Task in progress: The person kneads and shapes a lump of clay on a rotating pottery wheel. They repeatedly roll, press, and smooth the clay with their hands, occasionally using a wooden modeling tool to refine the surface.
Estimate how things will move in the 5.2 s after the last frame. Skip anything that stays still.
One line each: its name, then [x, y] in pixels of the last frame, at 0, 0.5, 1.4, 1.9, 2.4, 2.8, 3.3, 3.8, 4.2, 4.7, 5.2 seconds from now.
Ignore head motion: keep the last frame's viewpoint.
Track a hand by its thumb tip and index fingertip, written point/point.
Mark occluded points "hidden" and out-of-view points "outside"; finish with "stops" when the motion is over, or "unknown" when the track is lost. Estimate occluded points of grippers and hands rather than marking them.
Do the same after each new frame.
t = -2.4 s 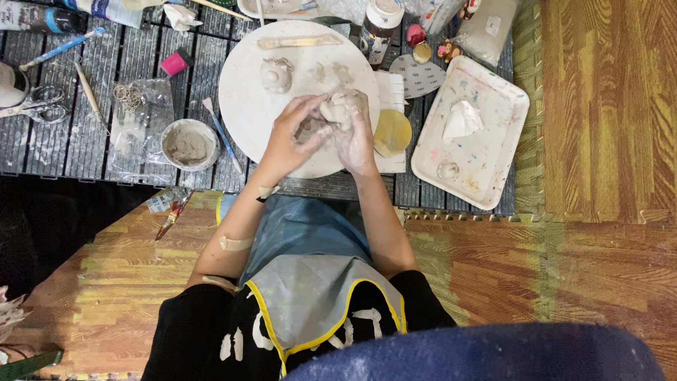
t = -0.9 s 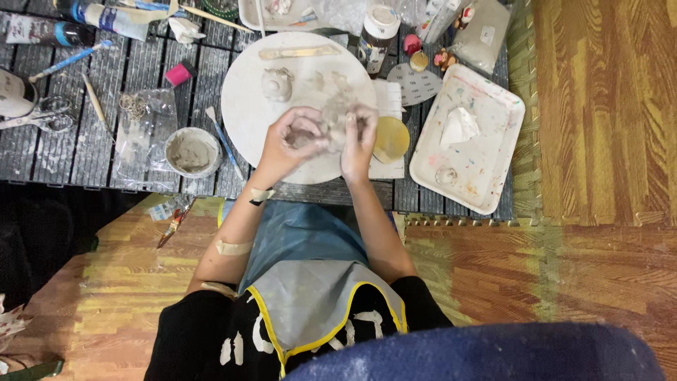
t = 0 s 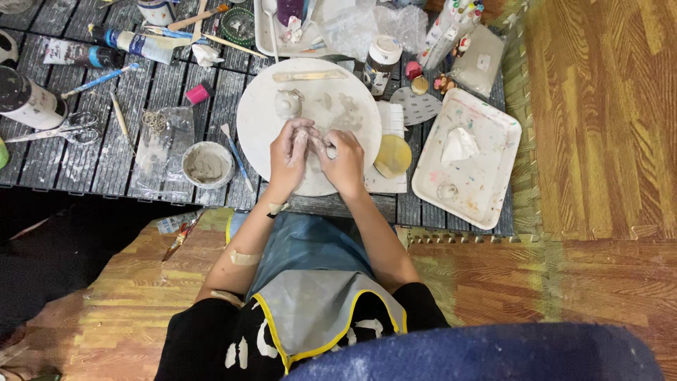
kneaded gray clay lump: [326, 147] [349, 153] [354, 132] [365, 98] [357, 103] [360, 131] [357, 148] [349, 146] [329, 155] [324, 158] [312, 159]
left hand: [304, 132]/[311, 125] [306, 132]/[312, 125] [315, 130]/[324, 130] [332, 141]/[336, 135] [314, 137]/[321, 132] [308, 141]/[309, 133] [329, 153]/[327, 131] [356, 162]/[357, 131] [341, 163]/[326, 149] [310, 166]/[293, 135] [287, 158]/[273, 135]
right hand: [316, 142]/[326, 143] [342, 155]/[337, 133] [335, 123]/[344, 129] [352, 92]/[362, 82] [344, 80]/[351, 101] [351, 109]/[349, 127] [463, 121]/[422, 87] [473, 140]/[433, 105] [449, 138]/[423, 150] [326, 165]/[342, 151] [299, 169]/[306, 139]

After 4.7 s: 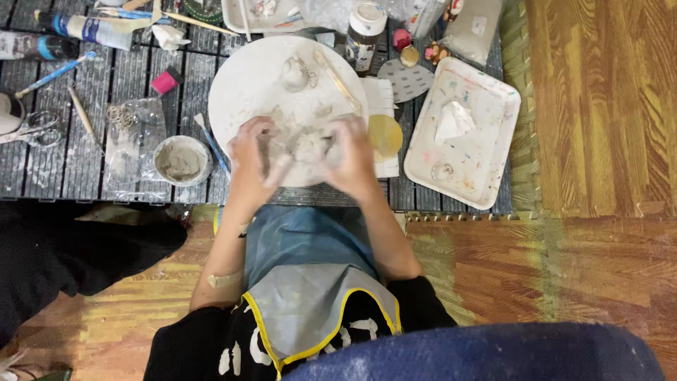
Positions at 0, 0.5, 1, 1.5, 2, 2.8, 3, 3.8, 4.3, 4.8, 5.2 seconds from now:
kneaded gray clay lump: [309, 146] [298, 146] [297, 146] [302, 151] [317, 145] [315, 137] [312, 147] [291, 153] [313, 143] [337, 102] [345, 97]
left hand: [294, 157]/[273, 124] [269, 149]/[252, 125] [268, 148]/[250, 122] [260, 156]/[252, 126] [339, 153]/[336, 125] [345, 157]/[342, 118] [333, 163]/[328, 129] [308, 168]/[257, 119] [324, 175]/[303, 130] [292, 161]/[278, 135] [288, 168]/[280, 137]
right hand: [312, 153]/[328, 137] [285, 158]/[290, 125] [282, 152]/[285, 134] [360, 106]/[329, 72] [440, 132]/[384, 91] [453, 125]/[405, 77] [447, 126]/[396, 77] [324, 134]/[284, 104] [380, 128]/[364, 87] [323, 114]/[340, 77] [339, 111]/[343, 77]

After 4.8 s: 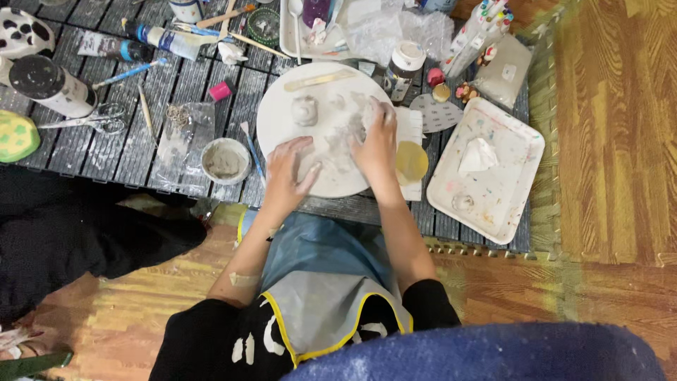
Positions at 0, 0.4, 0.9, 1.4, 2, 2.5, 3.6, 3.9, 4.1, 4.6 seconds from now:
kneaded gray clay lump: [365, 121] [372, 117] [375, 135] [372, 142] [333, 144] [360, 144] [378, 168] [378, 168] [381, 167] [374, 159]
left hand: [319, 168]/[309, 143] [314, 173]/[311, 144] [358, 142]/[358, 113] [339, 130]/[359, 120] [345, 146]/[340, 135] [335, 148]/[360, 121] [361, 153]/[358, 146] [361, 155]/[363, 144] [362, 156]/[365, 145] [368, 172]/[361, 142]
right hand: [350, 130]/[371, 99] [365, 129]/[373, 99] [391, 117]/[387, 107] [356, 148]/[381, 131] [388, 146]/[392, 134] [388, 153]/[375, 128] [365, 173]/[384, 157] [366, 172]/[382, 158] [368, 169]/[386, 155] [421, 170]/[404, 138]

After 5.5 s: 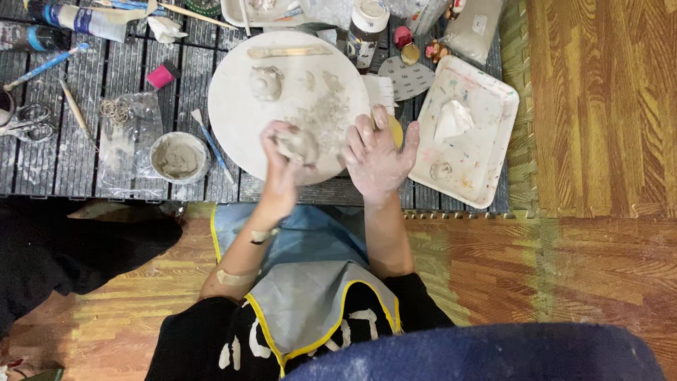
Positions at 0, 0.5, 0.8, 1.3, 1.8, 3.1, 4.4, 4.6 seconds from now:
kneaded gray clay lump: [297, 146] [327, 156] [322, 151] [300, 142] [320, 148] [310, 158] [295, 156] [291, 139]
left hand: [303, 156]/[286, 126] [344, 166]/[326, 143] [332, 163]/[318, 133] [298, 146]/[294, 124] [348, 170]/[310, 128] [343, 165]/[304, 141] [321, 153]/[303, 138] [329, 167]/[288, 120]
right hand: [418, 123]/[382, 126] [394, 169]/[344, 104] [388, 173]/[348, 94] [440, 144]/[385, 87] [425, 162]/[369, 94] [418, 139]/[378, 100] [398, 125]/[388, 151] [361, 130]/[352, 126]

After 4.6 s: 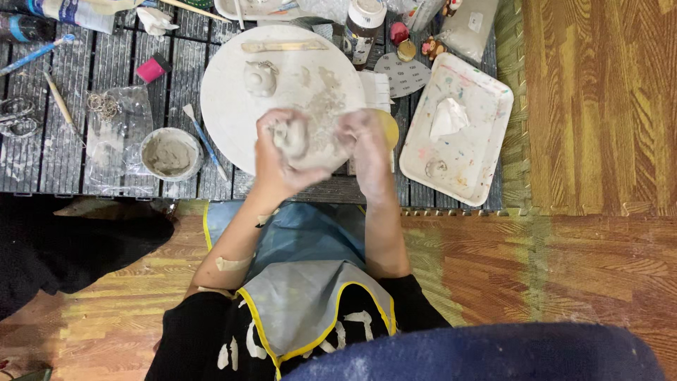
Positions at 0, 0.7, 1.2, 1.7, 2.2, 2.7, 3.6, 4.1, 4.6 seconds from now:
kneaded gray clay lump: [290, 137] [347, 127] [362, 131] [323, 133] [333, 144] [341, 141] [328, 127] [357, 128] [340, 136]
left hand: [327, 165]/[287, 118] [293, 144]/[288, 120] [285, 137]/[289, 122] [311, 123]/[314, 108] [346, 167]/[342, 123] [318, 176]/[298, 117] [316, 143]/[296, 98] [294, 131]/[293, 88] [331, 145]/[325, 110]
right hand: [360, 128]/[351, 124] [371, 139]/[348, 108] [373, 123]/[358, 118] [400, 142]/[372, 109] [366, 126]/[351, 124] [321, 131]/[336, 125] [316, 135]/[340, 101] [340, 127]/[356, 121] [372, 129]/[378, 96]

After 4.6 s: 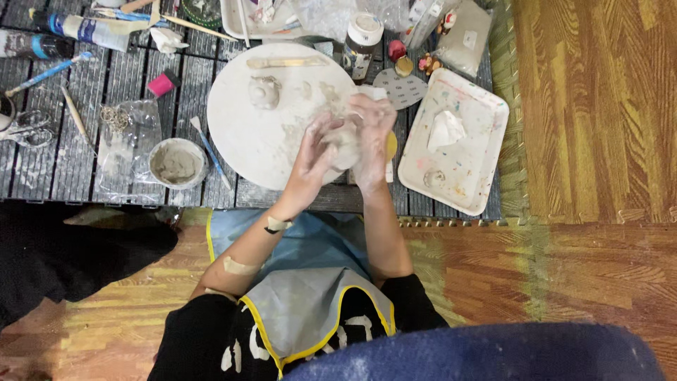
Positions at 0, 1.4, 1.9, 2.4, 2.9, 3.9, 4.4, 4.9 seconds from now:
kneaded gray clay lump: [343, 144] [359, 138] [364, 126] [336, 110] [332, 128] [327, 135] stops
left hand: [334, 153]/[328, 119] [350, 180]/[315, 133] [265, 140]/[250, 112] [263, 135]/[248, 113] [246, 119]/[236, 99] [252, 117]/[247, 100] stops
right hand: [374, 137]/[379, 105] [351, 136]/[362, 121] [341, 126]/[370, 114] [328, 104]/[331, 89] [318, 114]/[319, 125] [327, 143]/[323, 124] [325, 152]/[322, 124] [321, 151]/[324, 122]

